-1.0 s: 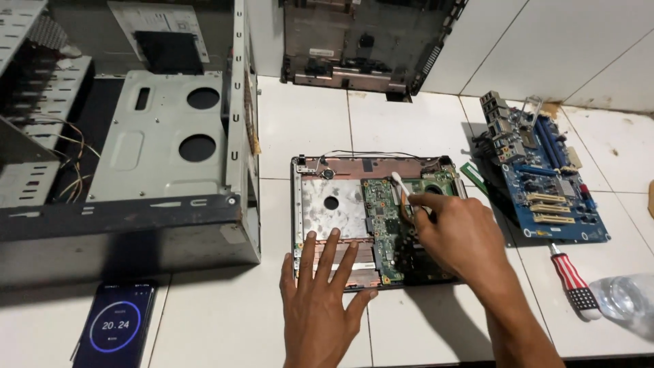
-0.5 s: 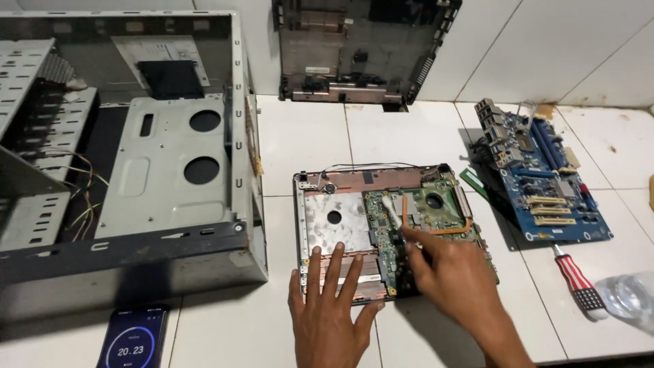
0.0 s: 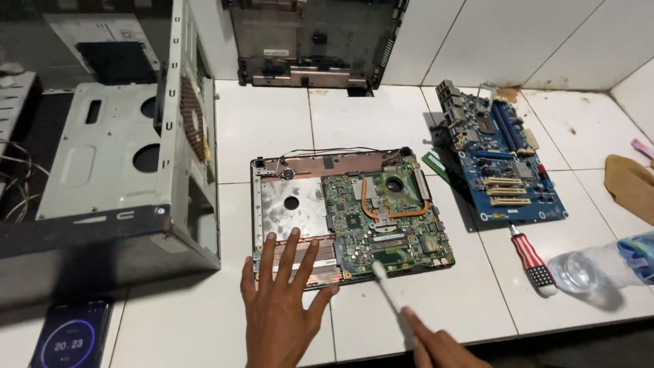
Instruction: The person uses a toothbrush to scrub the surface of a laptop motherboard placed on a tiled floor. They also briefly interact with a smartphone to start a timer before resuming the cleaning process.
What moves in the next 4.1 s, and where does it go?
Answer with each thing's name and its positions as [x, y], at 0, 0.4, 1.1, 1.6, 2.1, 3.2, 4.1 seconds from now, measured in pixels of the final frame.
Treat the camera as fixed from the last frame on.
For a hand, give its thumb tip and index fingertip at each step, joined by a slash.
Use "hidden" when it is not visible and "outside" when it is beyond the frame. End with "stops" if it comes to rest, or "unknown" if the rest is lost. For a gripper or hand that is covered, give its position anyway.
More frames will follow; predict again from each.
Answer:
white toothbrush: [391, 295] [419, 271] [382, 284] [363, 254] [354, 285] [280, 278] [273, 273]
left hand: [334, 285]/[315, 240] [335, 288]/[317, 243] [336, 284]/[318, 240] [335, 284]/[316, 238] [305, 293]/[277, 244] [277, 293]/[245, 255] [276, 294]/[248, 256]
right hand: [422, 322]/[419, 312] [431, 308]/[422, 283] [400, 325]/[392, 290] [388, 294]/[372, 269] [373, 323]/[362, 305] [329, 299]/[302, 278] [303, 318]/[291, 279]

